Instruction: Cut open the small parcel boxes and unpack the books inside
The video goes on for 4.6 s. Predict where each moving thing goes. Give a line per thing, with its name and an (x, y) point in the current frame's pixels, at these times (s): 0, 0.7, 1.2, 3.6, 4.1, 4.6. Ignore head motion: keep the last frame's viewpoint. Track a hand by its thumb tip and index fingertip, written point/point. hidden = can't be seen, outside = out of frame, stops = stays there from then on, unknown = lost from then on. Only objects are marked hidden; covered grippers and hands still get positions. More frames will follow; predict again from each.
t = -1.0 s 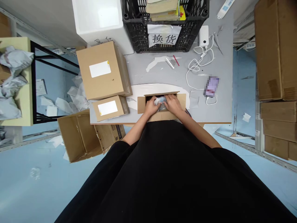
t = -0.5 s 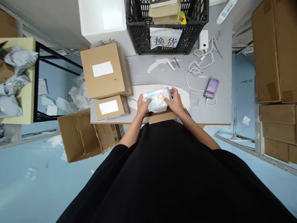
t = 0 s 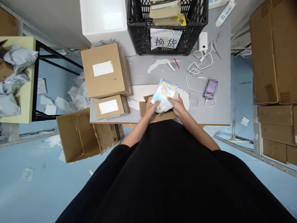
open small cardboard box: (158, 110) (157, 106) (147, 92) (163, 88) (214, 142) (215, 160)
small blue and pink book: (164, 94) (169, 97) (173, 101) (169, 109) stops
thin white wrapping sheet: (164, 99) (169, 103) (173, 108) (159, 110) stops
left hand: (160, 99)/(157, 100) (165, 118)/(163, 113) (152, 103)/(153, 100) (145, 89)/(146, 91) (199, 125)/(196, 125) (208, 142)/(207, 143)
right hand: (167, 96)/(169, 93) (172, 100)/(173, 97) (176, 105)/(176, 102) unknown

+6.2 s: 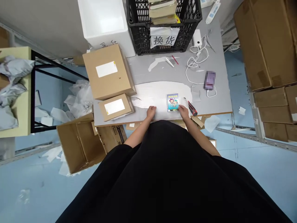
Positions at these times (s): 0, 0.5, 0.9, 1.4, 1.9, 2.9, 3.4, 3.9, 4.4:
small blue and pink book: (173, 102) (173, 102) (168, 101) (166, 100) (167, 100) (167, 100) (166, 104) (171, 104) (170, 100)
thin white wrapping sheet: (165, 106) (167, 104) (163, 101) (167, 97) stops
left hand: (155, 107)/(155, 107) (160, 110)/(156, 105) (154, 109)/(150, 105) (163, 105)/(161, 102) (163, 106)/(161, 102) (163, 101)/(165, 104) (162, 106)/(160, 105) (167, 107)/(166, 106) (171, 101)/(171, 102)

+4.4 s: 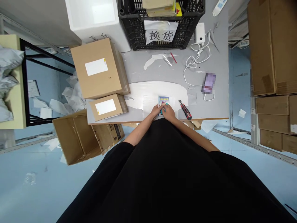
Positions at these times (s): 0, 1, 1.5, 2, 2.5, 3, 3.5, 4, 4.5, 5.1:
small blue and pink book: (163, 103) (161, 108) (163, 107) (162, 107) (161, 107) (161, 110) (161, 108) (161, 106) (162, 109) (161, 98)
left hand: (164, 105)/(164, 105) (158, 108)/(159, 106) (156, 105)/(158, 106) (156, 110)/(157, 106) (156, 107)/(156, 110) (156, 109)/(157, 108) (156, 111)/(157, 108) (157, 108)/(156, 108) (157, 111)/(155, 111) (155, 100)/(155, 99)
right hand: (163, 109)/(161, 107) (170, 113)/(166, 107) (167, 109)/(166, 107) (167, 109)/(166, 108) (165, 108)/(165, 107) (167, 108)/(166, 108) (165, 111)/(166, 109) (165, 108)/(167, 109) (163, 110)/(166, 110) (164, 99)/(165, 99)

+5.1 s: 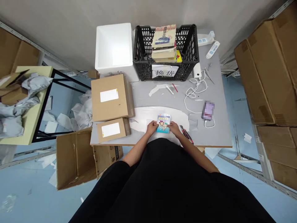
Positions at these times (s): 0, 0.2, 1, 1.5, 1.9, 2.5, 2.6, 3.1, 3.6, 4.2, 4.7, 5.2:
small blue and pink book: (163, 124) (164, 106) (165, 36) (164, 38) stops
thin white wrapping sheet: (157, 128) (157, 128) (157, 128) (157, 128) (157, 128) (159, 129) (159, 130) (160, 138) (173, 143) (204, 186) (198, 178) (199, 173)
left hand: (158, 125)/(158, 125) (158, 109)/(158, 108) (154, 34)/(156, 37) (159, 36)/(157, 38) (148, 79)/(148, 76) (149, 132)/(150, 128) (149, 134)/(152, 131) (158, 144)/(161, 144) (174, 150)/(175, 149) (212, 188)/(214, 189) (202, 176)/(204, 172) (194, 162)/(196, 160)
right hand: (167, 125)/(167, 125) (169, 108)/(169, 108) (171, 33)/(171, 38) (173, 34)/(174, 38) (175, 80)/(173, 79) (167, 133)/(167, 127) (165, 136)/(164, 129) (162, 144)/(159, 141) (177, 150)/(175, 149) (214, 196)/(214, 192) (209, 186)/(210, 182) (198, 165)/(196, 159)

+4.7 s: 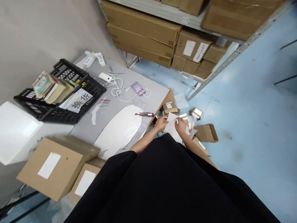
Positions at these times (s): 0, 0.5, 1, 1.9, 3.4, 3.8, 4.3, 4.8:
thin white wrapping sheet: (173, 126) (169, 123) (177, 117) hidden hidden hidden hidden hidden
small sealed parcel box with white label: (87, 180) (87, 180) (87, 180) (88, 181) (96, 170) (107, 151) (122, 128) (126, 127)
left hand: (168, 122)/(167, 119) (159, 122)/(159, 119) (148, 125)/(148, 123) (101, 181)/(101, 178) (82, 196)/(85, 189) (92, 174)/(94, 168) (109, 144)/(110, 140) (115, 142)/(116, 139)
right hand: (177, 122)/(176, 119) (161, 120)/(159, 119) (160, 116)/(158, 115) (108, 159)/(106, 159) (96, 171)/(93, 159) (109, 152)/(108, 140) (126, 127)/(124, 117) (130, 125)/(129, 117)

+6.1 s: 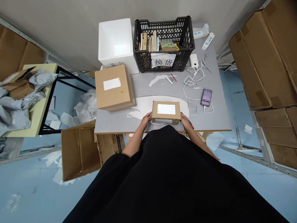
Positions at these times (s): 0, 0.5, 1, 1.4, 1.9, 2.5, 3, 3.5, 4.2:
left hand: (152, 117)/(153, 112) (150, 110)/(152, 114) (150, 114)/(152, 115) (150, 117)/(151, 115) (150, 119)/(150, 113) (148, 112)/(151, 113) (150, 112)/(153, 116) (151, 116)/(152, 118) (151, 123)/(151, 115)

